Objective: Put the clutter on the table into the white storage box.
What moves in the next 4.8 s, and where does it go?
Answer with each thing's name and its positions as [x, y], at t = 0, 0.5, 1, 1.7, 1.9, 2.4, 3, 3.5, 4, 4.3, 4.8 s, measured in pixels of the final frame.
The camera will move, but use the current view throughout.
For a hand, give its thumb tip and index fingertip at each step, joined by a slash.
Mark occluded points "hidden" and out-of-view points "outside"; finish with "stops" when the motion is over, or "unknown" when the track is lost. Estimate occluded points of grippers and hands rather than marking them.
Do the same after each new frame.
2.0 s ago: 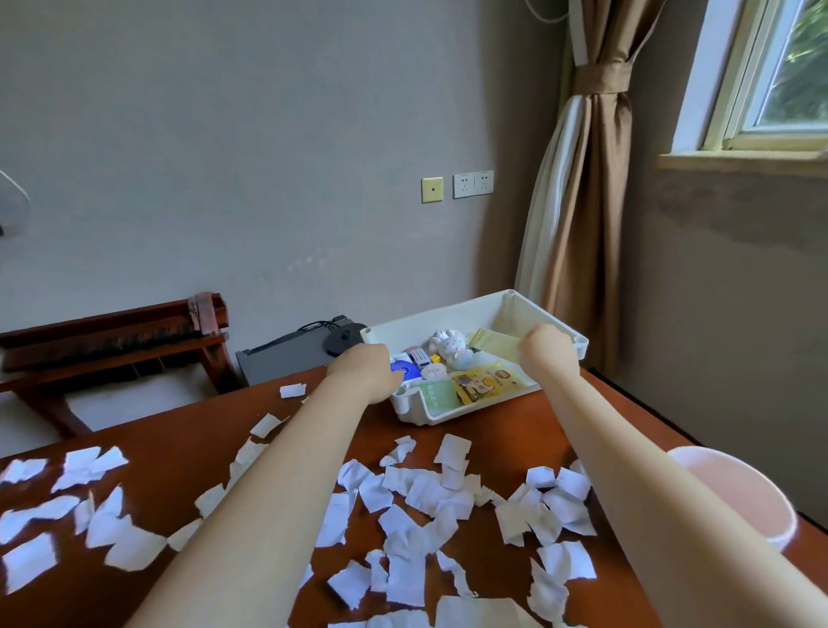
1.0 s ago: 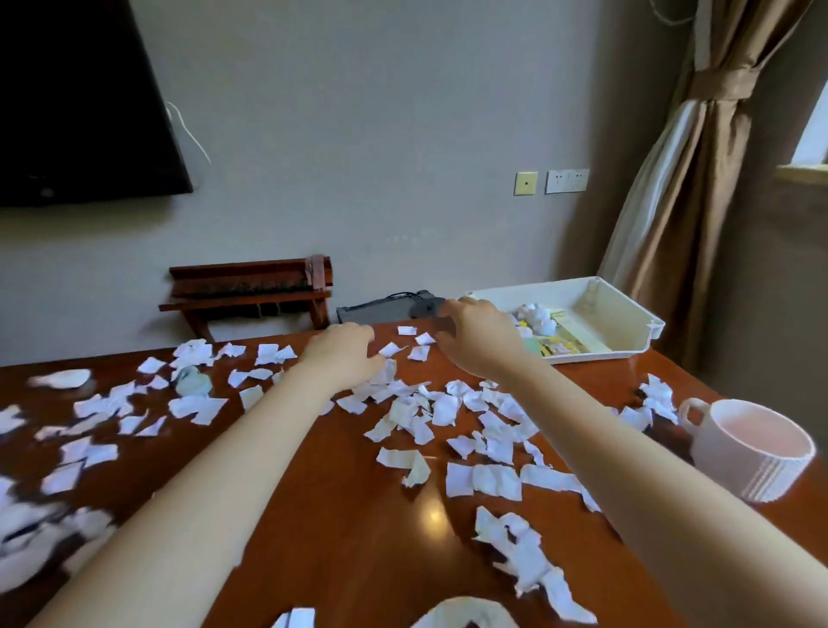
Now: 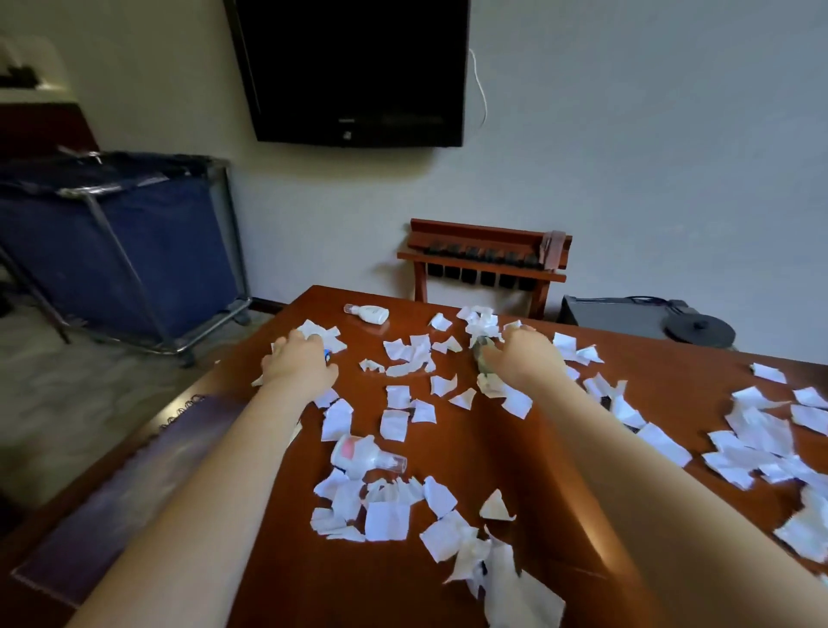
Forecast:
blue toy car: [326, 355] [328, 364] [339, 387] [725, 487] outside outside outside outside outside outside outside
small grey-green bottle: [484, 350] [471, 363] [503, 367] outside outside outside outside outside stops
left hand: [333, 358]/[315, 343] [326, 374]/[312, 354] [342, 382]/[325, 364] [597, 397]/[568, 367] [779, 445]/[746, 411] outside outside outside outside outside outside
right hand: [485, 340]/[506, 339] [468, 368]/[485, 365] [493, 376]/[502, 363] [816, 428]/outside outside outside outside outside outside outside outside

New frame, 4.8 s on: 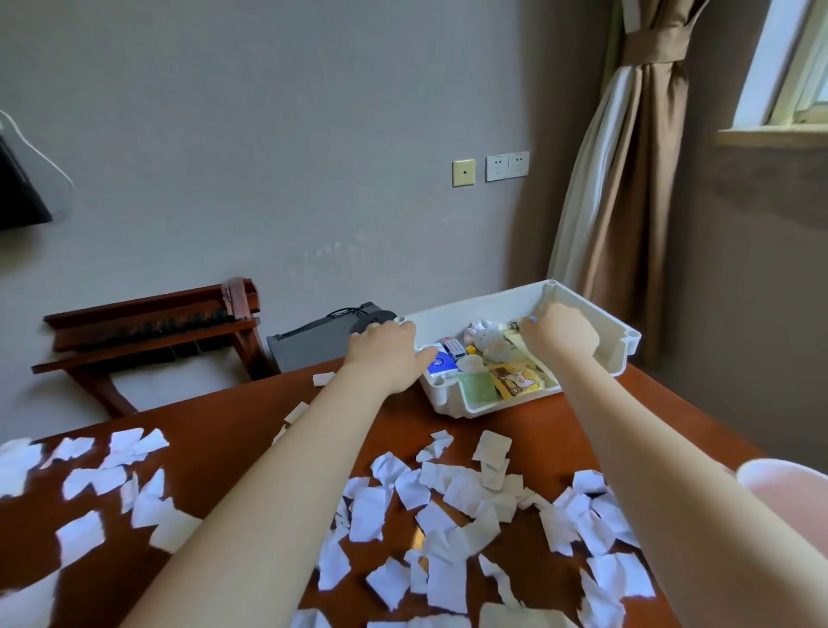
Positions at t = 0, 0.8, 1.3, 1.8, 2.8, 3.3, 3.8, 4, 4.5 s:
left hand: [432, 344]/[406, 339] outside outside outside outside outside outside outside outside
right hand: [538, 320]/[540, 328] [108, 590]/[129, 509] outside outside outside outside outside outside outside

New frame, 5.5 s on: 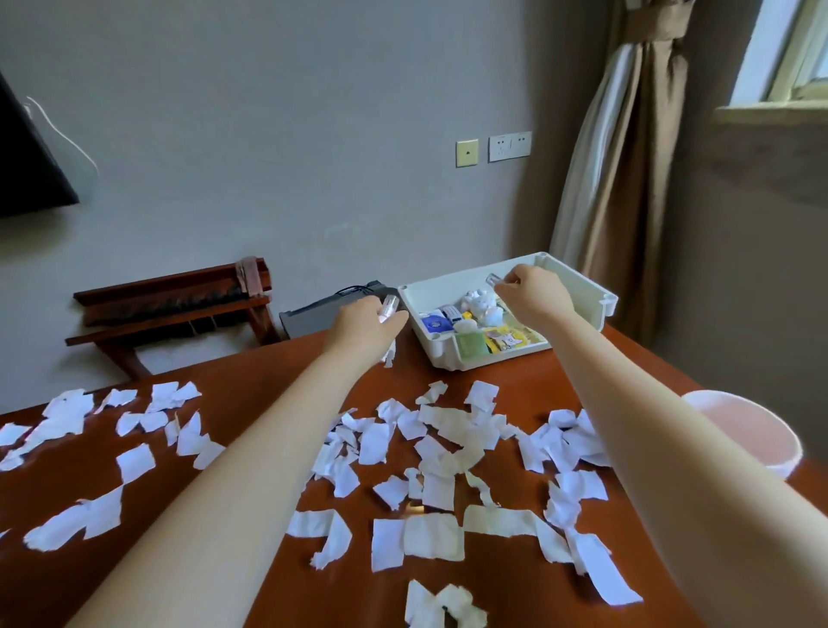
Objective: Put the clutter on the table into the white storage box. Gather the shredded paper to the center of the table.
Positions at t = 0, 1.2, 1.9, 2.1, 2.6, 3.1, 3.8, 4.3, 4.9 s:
small white bottle with pink label: [387, 312] [470, 299] [484, 344] stops
small white bottle with clear cap: [498, 282] [537, 319] [509, 335] [508, 332] [514, 338] stops
shredded white paper: [420, 460] [420, 460] [420, 460] [420, 460] [420, 460] [420, 460] [332, 442] [268, 451] [282, 485]
left hand: [397, 311]/[380, 328] [461, 273]/[451, 284] [475, 329]/[467, 313] [489, 350]/[477, 337] [464, 316]/[456, 308] [441, 376]/[425, 359] [428, 453]/[422, 415] [349, 468]/[346, 424] outside/[403, 587]
right hand: [507, 285]/[509, 292] [537, 321]/[530, 311] [504, 329]/[524, 330] [512, 317]/[521, 316] [511, 320]/[507, 307] [562, 377]/[573, 354] [471, 417]/[490, 392] [389, 425]/[405, 390] [465, 602]/[494, 509]

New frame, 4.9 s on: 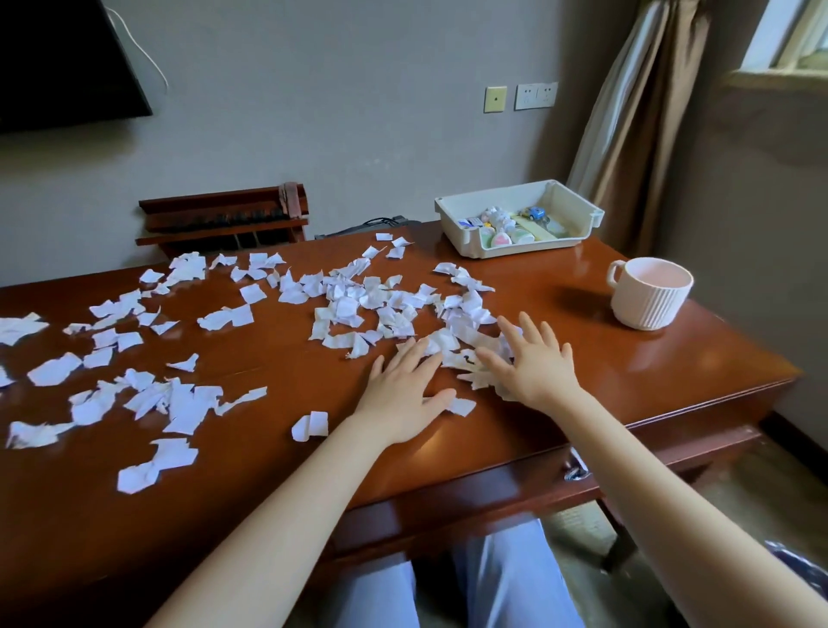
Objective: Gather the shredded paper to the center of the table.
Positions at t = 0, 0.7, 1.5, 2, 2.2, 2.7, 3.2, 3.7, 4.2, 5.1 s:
shredded white paper: [356, 311] [341, 307] [333, 308] [332, 301] [323, 300] [317, 305] [332, 304] [320, 306] [295, 317] [295, 325]
left hand: [449, 384]/[442, 347] [372, 345]/[362, 328] [198, 426]/[186, 388] [229, 368]/[235, 346] [178, 371]/[177, 353] [135, 377]/[115, 355] [170, 358]/[176, 336] [104, 336]/[97, 313] [11, 324]/outside [123, 324]/[136, 315]
right hand: [479, 347]/[499, 315] [416, 329]/[428, 297] [243, 426]/[233, 395] [261, 357]/[259, 341] [237, 348]/[239, 329] [180, 340]/[195, 309] [219, 323]/[229, 314] [163, 326]/[171, 299] [84, 324]/[93, 296] [153, 322]/[156, 312]

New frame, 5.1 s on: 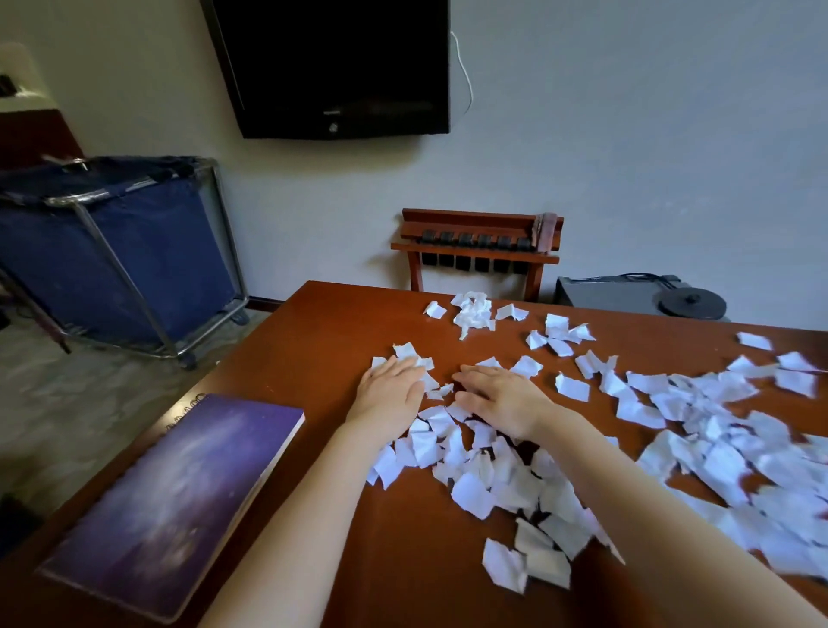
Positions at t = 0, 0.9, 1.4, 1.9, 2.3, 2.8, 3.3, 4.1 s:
shredded white paper: [576, 421] [536, 433] [541, 455] [615, 465] [652, 471] [635, 474] [629, 475] [604, 477]
left hand: [418, 375]/[425, 361] [486, 307]/[484, 284] [504, 360]/[508, 342] [587, 357]/[580, 326] [701, 378]/[686, 350] [673, 400]/[662, 370] [782, 453]/[747, 404] [789, 512]/[754, 447]
right hand: [456, 390]/[450, 370] [504, 325]/[503, 295] [547, 367]/[535, 349] [657, 376]/[656, 338] [753, 350]/[765, 324] [722, 392]/[702, 372] outside outside

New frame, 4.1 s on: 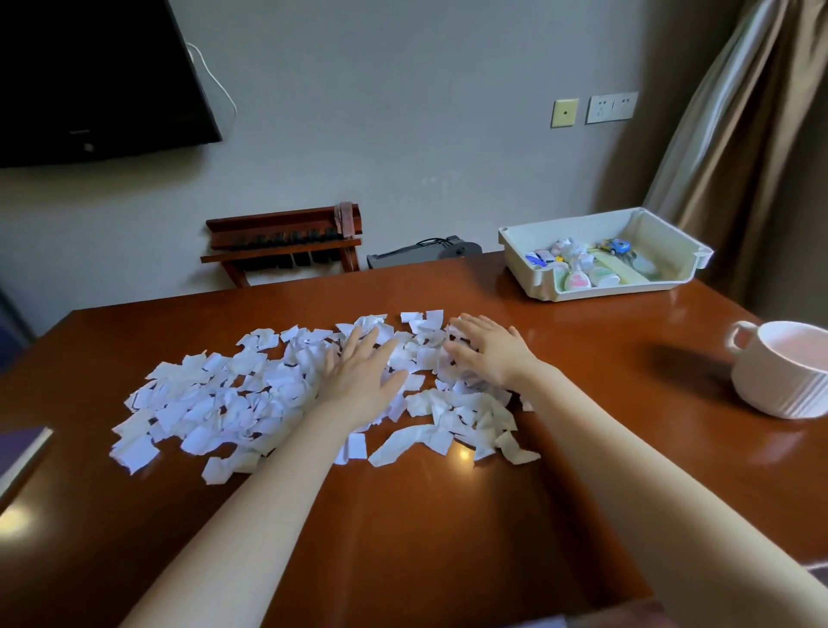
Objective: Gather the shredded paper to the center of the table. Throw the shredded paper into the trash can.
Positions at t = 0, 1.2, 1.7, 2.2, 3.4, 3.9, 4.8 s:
shredded white paper: [317, 388] [304, 400] [303, 391] [307, 389] [293, 394] stops
handful of white paper scraps: hidden hidden hidden [382, 431] [375, 438] [396, 446] outside
handful of white paper scraps: hidden [478, 468] [470, 435] [469, 423] [528, 407] [589, 482] outside
left hand: [404, 366]/[396, 335] [376, 469]/[365, 421] [395, 441]/[374, 398] [383, 436]/[368, 418] [365, 425]/[356, 453] [390, 432]/[379, 477] outside
right hand: [445, 339]/[450, 318] [465, 476]/[468, 424] [470, 450]/[461, 444] [446, 437]/[458, 399] [507, 395]/[533, 422] [558, 460]/[591, 500] outside

